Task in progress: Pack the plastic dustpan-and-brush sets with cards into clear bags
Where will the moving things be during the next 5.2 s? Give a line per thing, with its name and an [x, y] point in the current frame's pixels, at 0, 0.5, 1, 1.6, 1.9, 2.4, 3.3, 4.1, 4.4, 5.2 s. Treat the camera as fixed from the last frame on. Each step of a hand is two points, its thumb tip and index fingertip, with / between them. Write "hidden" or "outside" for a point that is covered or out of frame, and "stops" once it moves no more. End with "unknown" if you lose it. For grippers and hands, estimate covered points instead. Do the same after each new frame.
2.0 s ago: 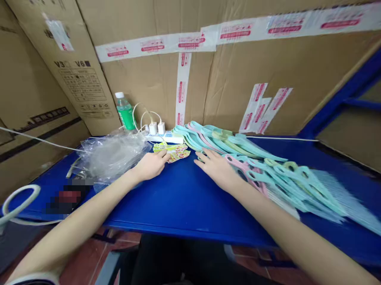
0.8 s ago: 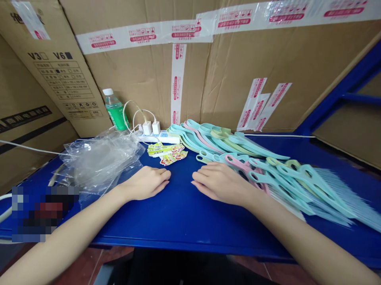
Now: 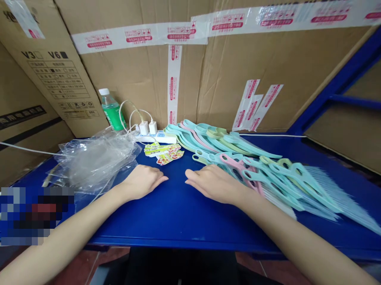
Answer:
light blue plastic dustpan: [246, 144] [246, 144] [246, 144] [246, 144] [250, 141] [234, 130] [175, 177] [179, 183] [181, 184] [183, 185]
light blue hand brush: [318, 185] [318, 185] [318, 185] [318, 185] [318, 185] [318, 185] [318, 185] [309, 181] [307, 181] [289, 173]
left hand: [166, 177]/[155, 185] [164, 177]/[156, 184] [163, 170]/[158, 177] [240, 138]/[231, 133] [240, 140]/[233, 134] [212, 132]/[214, 120] [144, 177]/[148, 170] [152, 185]/[157, 177] stops
right hand: [185, 181]/[192, 183] [182, 186]/[194, 189] [198, 171]/[191, 176] [183, 187]/[182, 180] [185, 186]/[182, 181] [188, 183]/[182, 181] [275, 156]/[276, 155] [271, 171]/[279, 169] [269, 169]/[281, 168] [251, 153]/[251, 152]

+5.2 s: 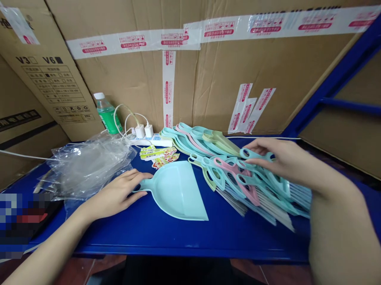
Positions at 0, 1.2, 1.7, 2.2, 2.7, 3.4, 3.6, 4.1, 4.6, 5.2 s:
light blue plastic dustpan: [177, 190] [182, 212] [179, 210] [178, 209] [176, 211] [176, 212] [175, 212] [164, 205] [161, 205] [160, 204]
light blue hand brush: [282, 177] [180, 200] [178, 207] [176, 206] [174, 207] [173, 208] [172, 208] [162, 202] [158, 202] [157, 201]
left hand: [147, 191]/[154, 182] [151, 197]/[157, 183] [148, 195]/[157, 183] [151, 187]/[154, 185] [150, 190]/[151, 191] [150, 192]/[149, 193] [149, 191]/[149, 193] [136, 182]/[140, 186] [130, 184]/[135, 188] [148, 167]/[154, 167]
right hand: [244, 157]/[244, 156] [145, 195]/[140, 191] [171, 213]/[162, 182] [164, 218]/[155, 183] [162, 218]/[153, 184] [162, 220]/[154, 186] [161, 219]/[153, 186] [166, 212]/[158, 178] [163, 212]/[158, 181] [162, 210]/[158, 181]

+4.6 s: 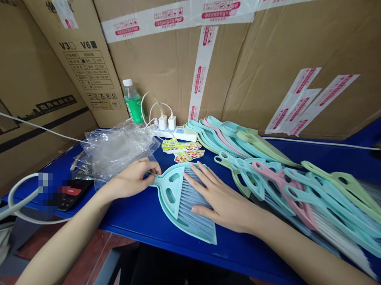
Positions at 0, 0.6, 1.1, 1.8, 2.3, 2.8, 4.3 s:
colorful printed label card: hidden hidden hidden hidden [179, 149] [179, 146] [191, 200]
left hand: [153, 174]/[158, 179] [172, 159]/[177, 160] [184, 157]/[194, 154] [178, 156]/[184, 156] [179, 155]/[182, 158] [182, 156]/[186, 163] [188, 197]/[199, 191]

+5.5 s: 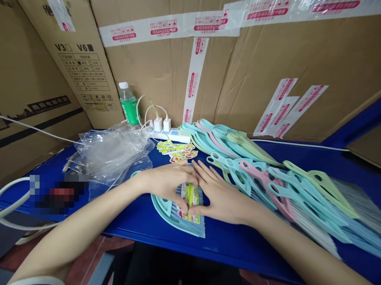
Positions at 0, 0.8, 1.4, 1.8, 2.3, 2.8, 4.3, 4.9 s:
light blue plastic dustpan: [177, 203] [177, 203] [177, 203] [175, 204] [187, 204] [188, 204] [193, 207] [191, 203]
light blue hand brush: [174, 199] [174, 199] [174, 199] [172, 197] [184, 197] [184, 198] [190, 199] [188, 196]
colorful printed label card: [190, 201] [189, 198] [189, 195] [190, 204] [202, 203] [202, 204] [207, 208] [204, 207]
clear plastic bag: hidden hidden hidden hidden [114, 153] [115, 155] [129, 163] [143, 169]
left hand: [187, 210]/[197, 192] [182, 194]/[192, 180] [150, 190]/[163, 171] [149, 193]/[162, 179] [164, 191]/[175, 176] [136, 156]/[136, 146] [135, 165]/[142, 172] [147, 167]/[152, 166]
right hand: [184, 212]/[185, 168] [186, 217]/[186, 168] [197, 174]/[186, 164] [201, 171]/[189, 171] [211, 173]/[200, 176] [212, 174]/[201, 176] [223, 178]/[211, 180] [224, 176]/[211, 178]

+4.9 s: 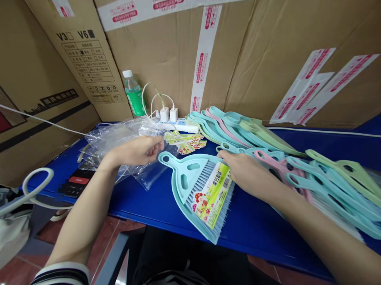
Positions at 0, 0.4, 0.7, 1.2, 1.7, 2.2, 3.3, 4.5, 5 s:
light blue plastic dustpan: [199, 192] [197, 190] [194, 189] [193, 190] [190, 186] [190, 185] [190, 185] [182, 181] [176, 177]
light blue hand brush: [196, 184] [193, 182] [191, 181] [189, 181] [186, 178] [186, 177] [186, 178] [179, 175] [173, 171]
colorful printed label card: [213, 196] [208, 195] [204, 194] [202, 196] [197, 193] [198, 192] [199, 192] [188, 188] [182, 184]
clear plastic bag: [150, 158] [161, 162] [164, 164] [166, 162] [169, 167] [168, 165] [171, 171] stops
left hand: [154, 157]/[159, 155] [163, 163]/[171, 160] [168, 165]/[174, 164] [173, 166]/[178, 166] [177, 166]/[181, 165] [149, 136]/[155, 140] [159, 150]/[156, 156] [155, 148]/[156, 152] [151, 149]/[158, 150]
right hand: [235, 166]/[220, 167] [233, 166]/[219, 167] [226, 164]/[217, 167] [219, 162]/[216, 171] [215, 160]/[213, 168] [215, 160]/[212, 166] [214, 159]/[210, 163] [213, 159]/[201, 167] [212, 163]/[200, 168]

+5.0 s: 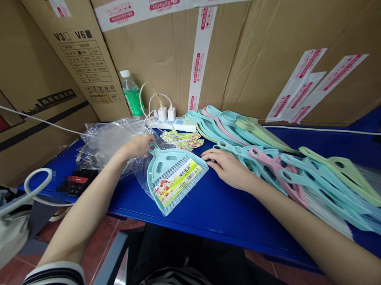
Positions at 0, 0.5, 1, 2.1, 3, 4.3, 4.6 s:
light blue plastic dustpan: [173, 175] [176, 177] [172, 174] [172, 172] [171, 170] [175, 171] [177, 168]
light blue hand brush: [170, 169] [173, 171] [168, 168] [168, 166] [168, 164] [171, 166] [175, 163]
clear plastic bag: [167, 170] [172, 174] [171, 175] [172, 175] [174, 177] [178, 183] [181, 180]
left hand: [149, 148]/[156, 149] [148, 154]/[161, 152] [147, 145]/[155, 148] [143, 146]/[151, 147] [144, 141]/[154, 143] [156, 142]/[151, 149] [162, 144]/[161, 149]
right hand: [208, 160]/[196, 166] [209, 162]/[197, 165] [212, 162]/[204, 167] [195, 181]/[196, 188] [206, 188]/[207, 198] [211, 163]/[196, 155] [212, 164]/[196, 154]

